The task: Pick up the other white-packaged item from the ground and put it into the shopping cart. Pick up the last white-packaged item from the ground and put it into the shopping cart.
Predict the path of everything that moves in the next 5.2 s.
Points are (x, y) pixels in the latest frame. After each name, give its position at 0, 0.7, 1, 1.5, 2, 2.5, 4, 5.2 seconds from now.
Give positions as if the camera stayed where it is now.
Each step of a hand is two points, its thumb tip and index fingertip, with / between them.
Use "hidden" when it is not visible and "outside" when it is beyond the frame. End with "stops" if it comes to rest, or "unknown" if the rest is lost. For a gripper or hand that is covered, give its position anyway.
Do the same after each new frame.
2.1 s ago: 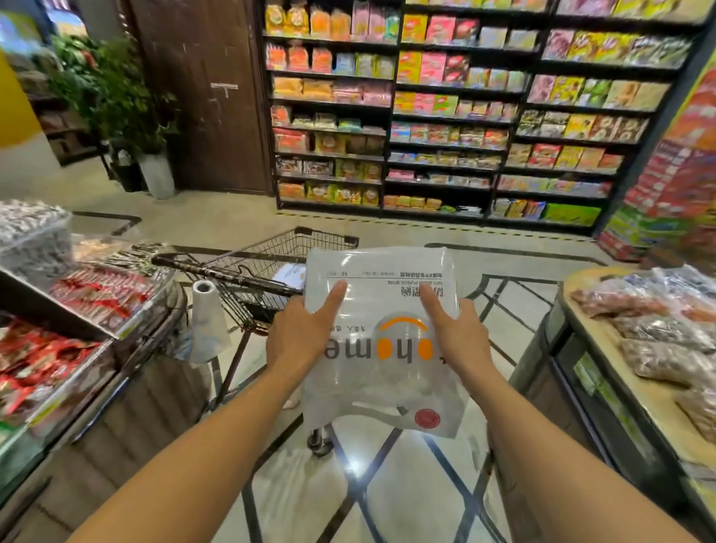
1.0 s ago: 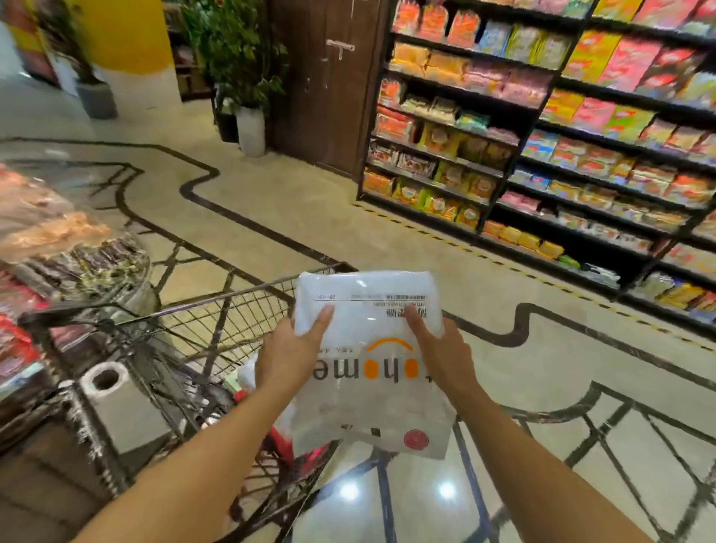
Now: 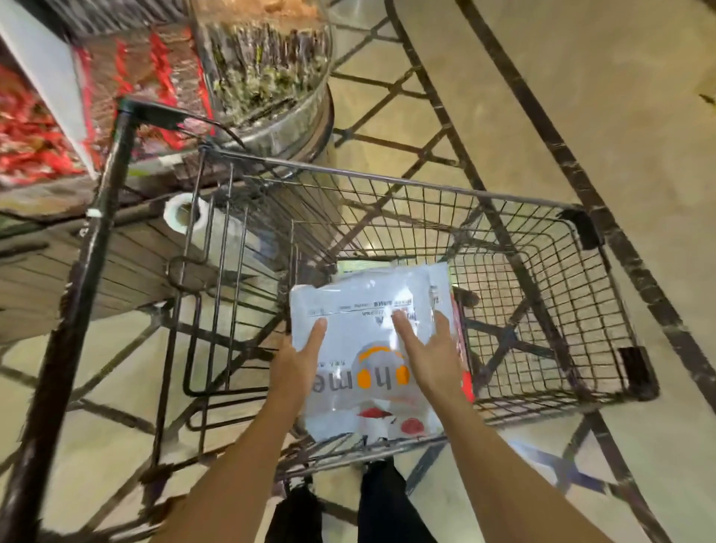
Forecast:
left hand: (325, 316)/(319, 334) (271, 266)/(239, 238) outside unknown
right hand: (398, 312)/(432, 305) (365, 259)/(425, 224) outside/(79, 38) unknown

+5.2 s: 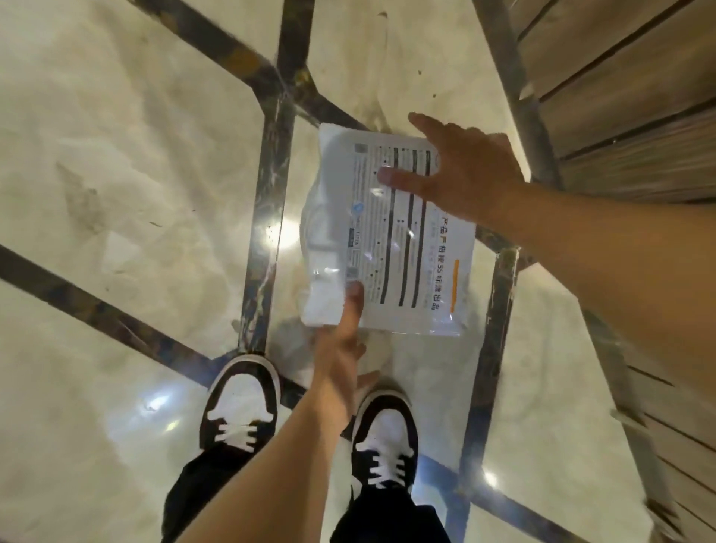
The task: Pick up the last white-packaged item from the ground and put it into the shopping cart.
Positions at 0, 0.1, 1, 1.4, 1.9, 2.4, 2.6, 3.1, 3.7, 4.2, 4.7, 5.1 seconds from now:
left hand: (360, 285)/(362, 292) (341, 272)/(351, 284) unknown
right hand: (378, 167)/(413, 112) (387, 188)/(425, 130) unknown

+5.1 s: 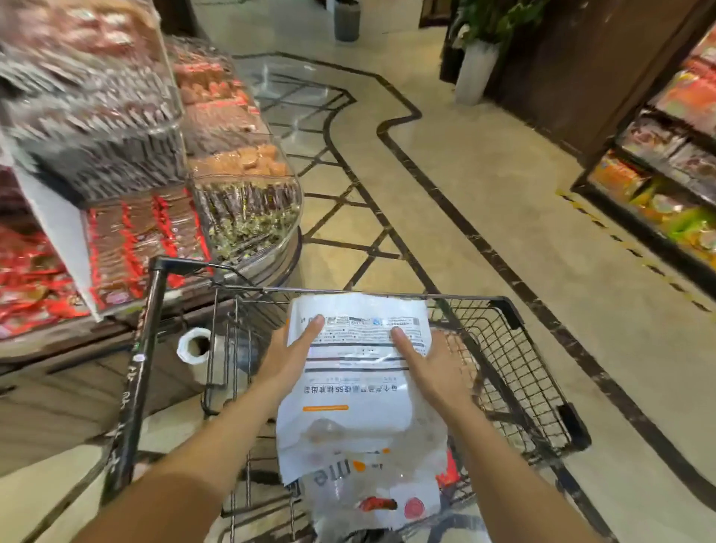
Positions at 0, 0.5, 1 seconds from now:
left hand: (321, 312)/(307, 322) (324, 352)/(299, 358) (319, 346)/(285, 347)
right hand: (393, 327)/(407, 332) (360, 316)/(381, 316) (359, 322)/(383, 314)

